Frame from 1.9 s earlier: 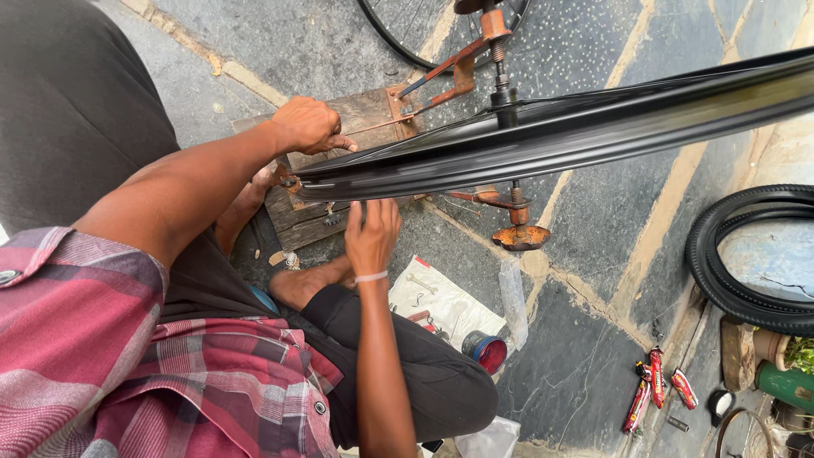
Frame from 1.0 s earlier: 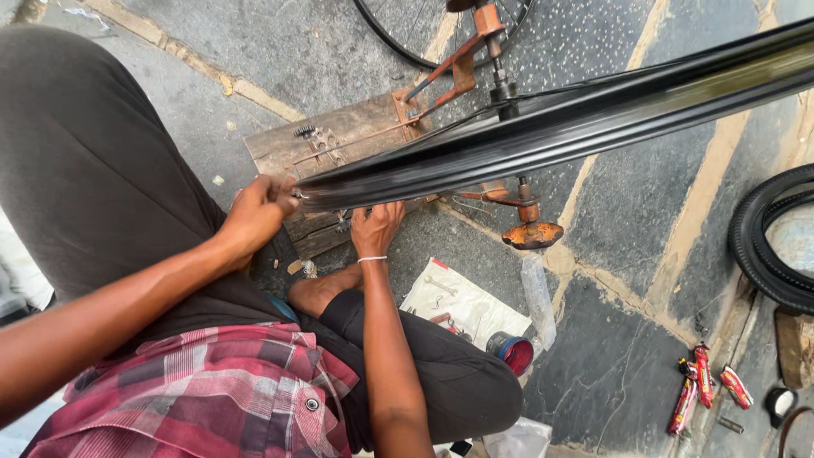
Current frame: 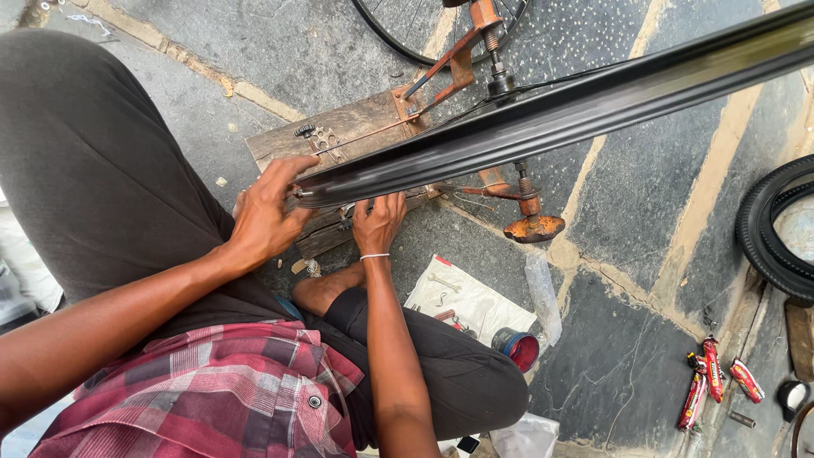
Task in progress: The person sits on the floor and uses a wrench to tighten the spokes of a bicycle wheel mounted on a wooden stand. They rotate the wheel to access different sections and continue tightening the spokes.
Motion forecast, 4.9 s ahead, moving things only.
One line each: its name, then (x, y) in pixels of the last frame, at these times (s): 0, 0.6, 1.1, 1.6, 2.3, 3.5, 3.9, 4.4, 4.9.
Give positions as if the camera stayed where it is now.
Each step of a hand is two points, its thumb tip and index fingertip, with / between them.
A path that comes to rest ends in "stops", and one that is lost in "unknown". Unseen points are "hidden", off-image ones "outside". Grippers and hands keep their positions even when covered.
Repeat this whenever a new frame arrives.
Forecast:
black bicycle wheel: (524, 125) (524, 121) (523, 112) (522, 113) (524, 116) (620, 149) (620, 152) (622, 146) (540, 133)
small round metal spoke wrench: (370, 206) (373, 199) (373, 192) (372, 188) (374, 188) (542, 180) (552, 182) (565, 184) hidden
left hand: (311, 207)/(311, 163) (318, 200)/(316, 167) (319, 199)/(310, 168) (345, 196)/(336, 151) (321, 199)/(314, 167) (506, 215)/(533, 136) (512, 218)/(541, 125) (568, 213)/(633, 112) (341, 126)/(358, 116)
right hand: (367, 193)/(379, 179) (368, 189)/(376, 181) (367, 188)/(375, 181) (368, 191)/(377, 178) (368, 185)/(377, 178) (519, 176)/(548, 113) (516, 161)/(563, 153) (576, 185)/(591, 154) (488, 245)/(487, 243)

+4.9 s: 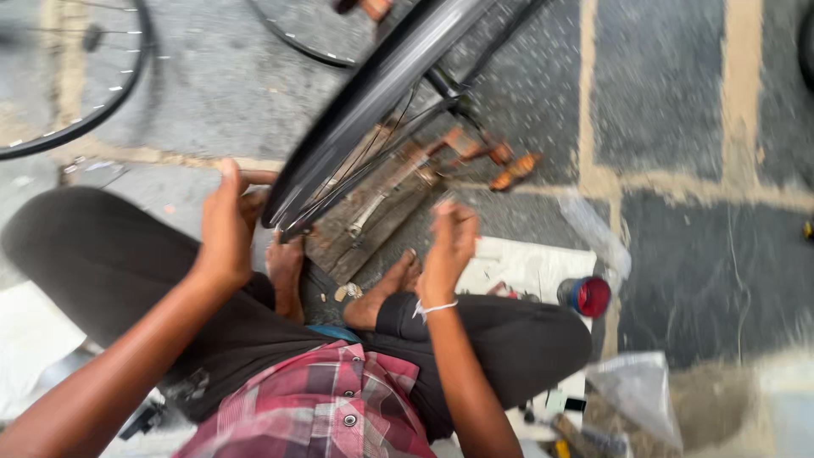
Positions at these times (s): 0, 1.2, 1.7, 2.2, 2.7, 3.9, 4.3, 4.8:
black bicycle wheel: (401, 83) (451, 88) (451, 86) (453, 87) (454, 90) (455, 96) (443, 102) (410, 101)
small round metal spoke wrench: hidden (363, 247) (361, 248) (363, 248) (362, 250) (333, 243) (285, 245) (281, 244)
left hand: (225, 169)/(243, 154) (323, 176)/(291, 189) (322, 177)/(291, 191) (324, 179)/(293, 193) (324, 178)/(298, 192) (325, 179)/(297, 191) (323, 176)/(297, 188) (314, 174)/(303, 183)
right hand: (444, 204)/(445, 203) (364, 248)/(362, 252) (362, 249)/(360, 253) (364, 249)/(362, 254) (363, 251)/(361, 254) (331, 248)/(338, 248) (263, 246)/(285, 240) (265, 228)/(287, 242)

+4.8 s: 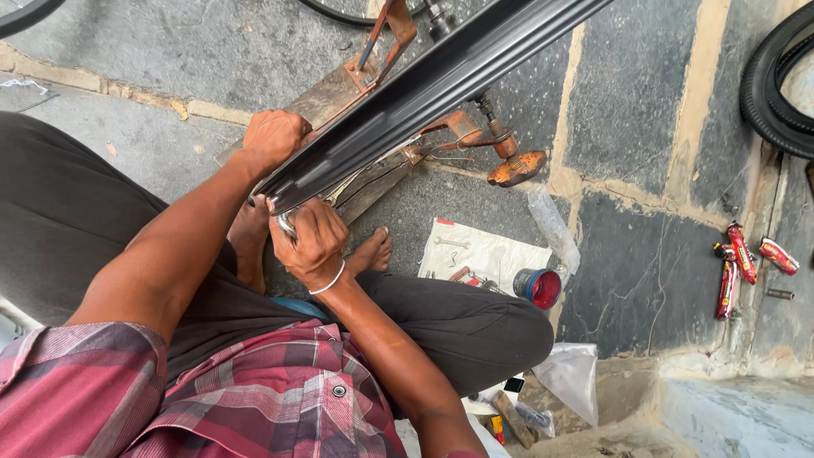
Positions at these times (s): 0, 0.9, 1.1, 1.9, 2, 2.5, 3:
black bicycle wheel: (445, 79) (431, 77) (424, 78) (407, 83) (408, 82) (423, 74) (432, 70)
small round metal spoke wrench: (287, 224) (288, 243) (294, 227) (291, 210) (288, 209) (312, 228) (349, 191)
left hand: (318, 134)/(303, 140) (308, 136)/(300, 136) (306, 136)/(294, 139) (305, 136)/(294, 138) (305, 136)/(293, 138) (306, 138)/(299, 136) outside/(315, 4)
right hand: (271, 204)/(295, 223) (264, 223)/(297, 240) (265, 214)/(295, 225) (281, 203)/(297, 207) (283, 201)/(298, 203) (296, 228)/(314, 229) (344, 209)/(364, 182)

